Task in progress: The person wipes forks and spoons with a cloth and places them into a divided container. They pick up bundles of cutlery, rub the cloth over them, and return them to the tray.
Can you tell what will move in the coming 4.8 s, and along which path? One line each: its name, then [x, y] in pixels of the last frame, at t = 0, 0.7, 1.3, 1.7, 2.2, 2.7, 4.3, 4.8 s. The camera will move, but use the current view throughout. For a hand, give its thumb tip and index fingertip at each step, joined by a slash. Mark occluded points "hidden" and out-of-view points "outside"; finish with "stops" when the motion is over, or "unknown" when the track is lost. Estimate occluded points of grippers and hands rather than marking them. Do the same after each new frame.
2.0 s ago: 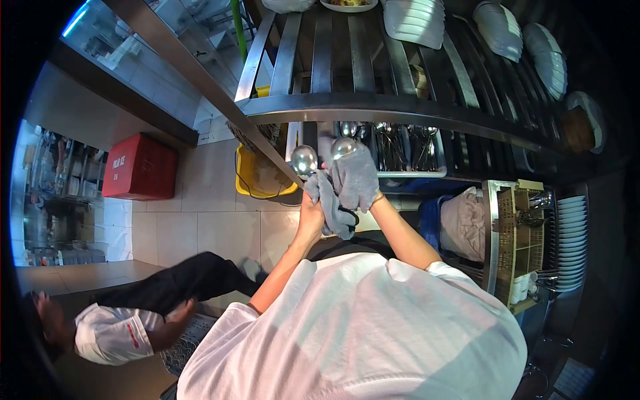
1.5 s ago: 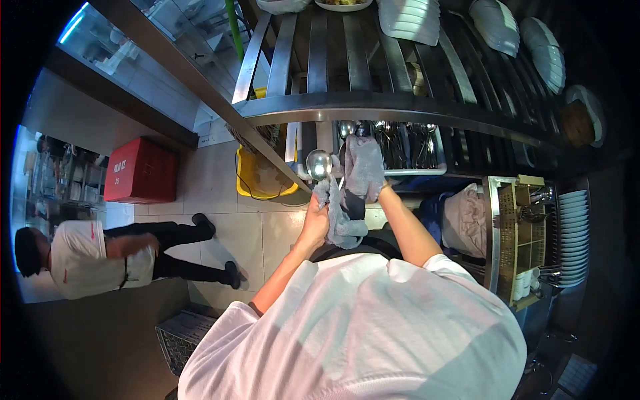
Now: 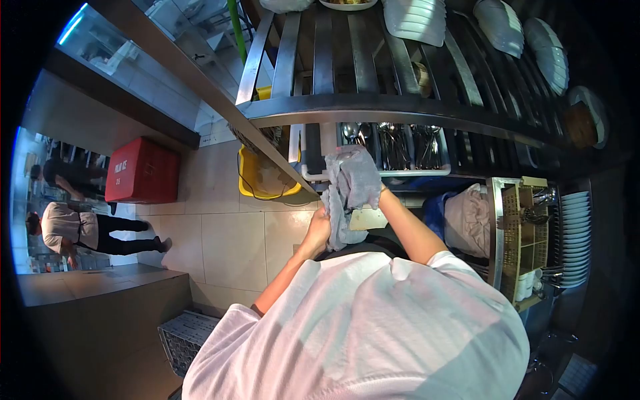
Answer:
grey cloth: [349, 190] [341, 206] [373, 204] [421, 247] [420, 245] [389, 275] [358, 121] [364, 16]
small steel ladle: hidden [342, 159] [377, 144] [386, 153] [388, 156] hidden hidden hidden
left hand: [332, 205]/[344, 199] [337, 202]/[346, 199] [376, 161]/[376, 168] [382, 121]/[375, 118] [349, 98]/[340, 95] [326, 165]/[324, 162] [492, 115]/[478, 73] [544, 241]/[549, 233]
right hand: [342, 172]/[338, 162] [334, 181]/[337, 182] [386, 190]/[389, 185] [433, 229]/[436, 224] [432, 224]/[436, 220] [402, 272]/[408, 261] [456, 310]/[455, 304] [511, 329]/[510, 324]

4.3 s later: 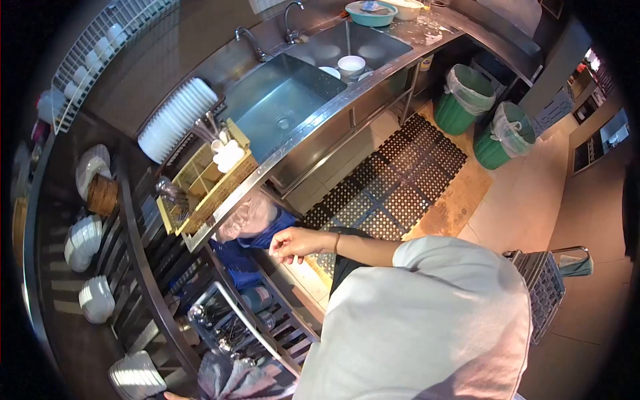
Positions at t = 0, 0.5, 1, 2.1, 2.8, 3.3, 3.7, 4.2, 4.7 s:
grey cloth: [235, 378] outside outside outside outside outside outside outside [287, 341]
bundle of steel forks: [178, 205] [178, 205] [178, 205] [179, 209] [174, 206] [139, 215] [173, 269] [215, 333] [267, 259]
left hand: [158, 382]/[152, 392] [179, 207]/[172, 207] [188, 226]/[160, 212] [178, 214]/[169, 197] [180, 198]/[171, 195] [137, 196]/[129, 204] [155, 301]/[141, 319] outside [389, 275]/[385, 280]
right hand: [277, 248]/[276, 250] [258, 154]/[257, 158] [191, 174]/[188, 170] [169, 191]/[172, 197] [166, 176]/[171, 188] [155, 220]/[143, 209] [184, 292]/[181, 288] [237, 352]/[228, 347] [301, 262]/[285, 275]

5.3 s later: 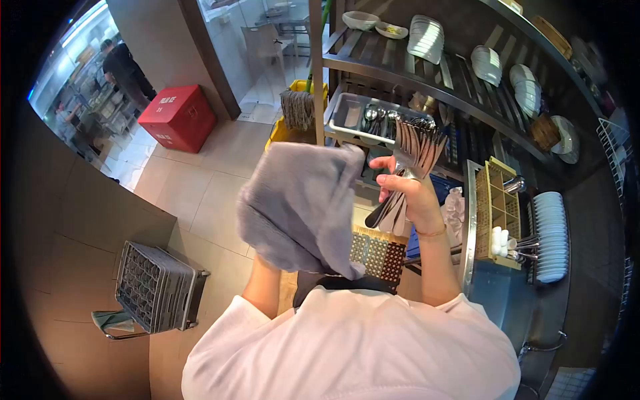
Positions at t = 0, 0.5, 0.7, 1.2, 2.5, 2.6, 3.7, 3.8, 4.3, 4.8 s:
grey cloth: [300, 208] [276, 247] [277, 261] [289, 238] [215, 194] [236, 176] [355, 134] [349, 136] [368, 152] [435, 171]
bundle of steel forks: [412, 162] [282, 171] [239, 195] [205, 205] [122, 202] [124, 191] [320, 101] [328, 102] [355, 117] [389, 125]
left hand: [289, 200]/[297, 199] [277, 211]/[285, 203] [255, 250]/[268, 224] [230, 227]/[225, 212] [133, 215]/[138, 208] [135, 208]/[141, 202] [307, 131]/[313, 132] [303, 128]/[309, 129] [341, 130]/[343, 132] [387, 146]/[388, 145]
right hand: [385, 178]/[386, 161] [236, 200]/[247, 187] [215, 232]/[233, 224] [204, 228]/[209, 219] [319, 150]/[313, 154] [309, 147]/[303, 152] [331, 141]/[330, 138] [327, 142]/[327, 140] [367, 154]/[366, 151] [440, 170]/[436, 168]

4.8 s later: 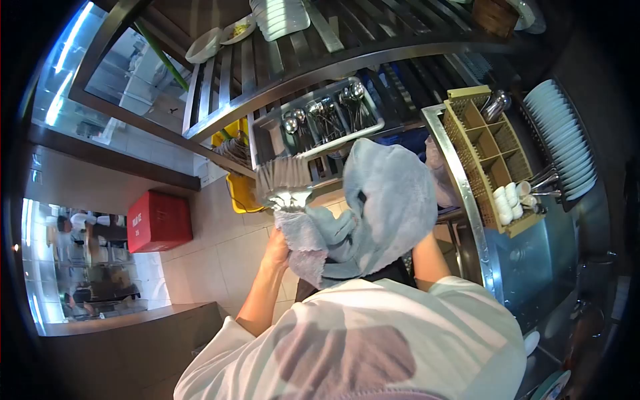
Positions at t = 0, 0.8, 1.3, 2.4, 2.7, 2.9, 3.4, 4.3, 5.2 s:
grey cloth: [370, 215] [269, 196] [274, 183] [289, 172] [292, 165] [294, 171] [296, 168] [283, 181] [289, 179]
bundle of steel forks: [285, 187] [228, 181] [242, 172] [252, 147] [263, 140] [264, 155] [265, 162] [258, 164] [263, 167]
steel fork: hidden hidden hidden hidden [286, 129] [293, 135] [285, 161] hidden hidden
left hand: [298, 219]/[301, 210] [238, 201]/[245, 197] [247, 190]/[257, 192] [266, 156]/[270, 153] [273, 157]/[279, 157] [281, 169]/[286, 168] [280, 178]/[284, 176] [271, 178]/[274, 176] [278, 183]/[282, 178]
right hand: [384, 186]/[378, 182] [267, 197]/[271, 190] [277, 177]/[282, 171] [310, 120]/[316, 116] [284, 143]/[288, 137] [288, 153]/[288, 147] [287, 137]/[286, 132] [274, 164]/[276, 162] [279, 161]/[280, 159]

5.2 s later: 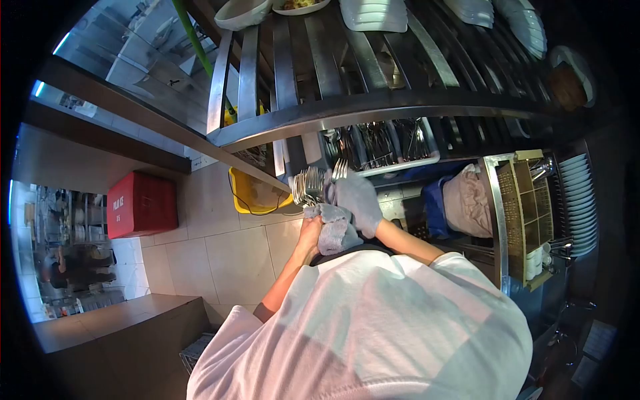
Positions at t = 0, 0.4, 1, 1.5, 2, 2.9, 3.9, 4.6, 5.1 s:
grey cloth: [345, 212] [357, 201] [363, 204] [359, 206] [347, 204] [330, 206] [332, 211] [336, 210] [347, 212]
bundle of steel forks: [308, 187] [311, 183] [314, 180] [298, 189] [301, 189] [290, 184] [296, 188] [292, 194] [314, 179]
left hand: [326, 211]/[330, 205] [323, 208]/[329, 203] [331, 205]/[336, 202] [316, 210]/[322, 206] [317, 210]/[323, 208] [311, 206]/[315, 202] [315, 213]/[320, 209] [312, 216]/[316, 212] [332, 204]/[337, 200]
right hand: [340, 191]/[340, 187] [360, 160]/[364, 156] [378, 165]/[383, 164] [368, 169]/[372, 165] [348, 152]/[351, 149] [342, 141]/[347, 140] [331, 145]/[335, 144] [344, 139]/[347, 138] [344, 192]/[344, 185]

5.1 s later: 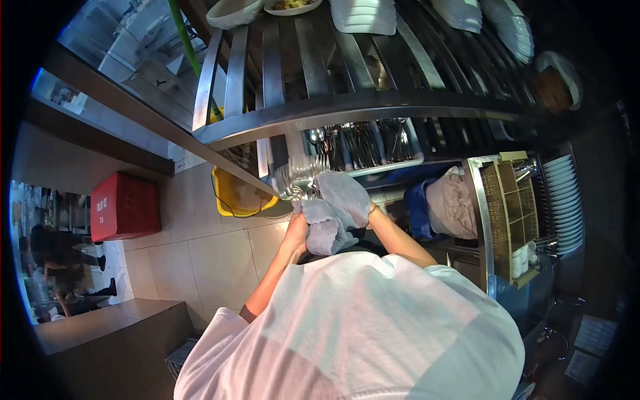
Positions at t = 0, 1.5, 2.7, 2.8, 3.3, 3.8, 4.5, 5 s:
grey cloth: [332, 212] [336, 206] [336, 201] [337, 206] [342, 208] [349, 206] [330, 207] [324, 208]
bundle of steel forks: [299, 179] [293, 188] [297, 189] [292, 188] [303, 195] [301, 198] [296, 189] [288, 191]
steel fork: hidden hidden [326, 198] [329, 181] hidden hidden hidden hidden
left hand: [317, 205]/[322, 200] [313, 209]/[317, 205] [318, 215]/[320, 208] [316, 215]/[318, 208] [322, 227]/[322, 219] [321, 230]/[322, 222] [313, 214]/[315, 207] [309, 213]/[312, 205]
right hand: [328, 193]/[329, 185] [339, 171]/[342, 168] [334, 165]/[337, 163] [337, 164]/[341, 164] [337, 171]/[336, 172] [358, 158]/[357, 153] [324, 178]/[328, 172] [320, 178]/[321, 175]

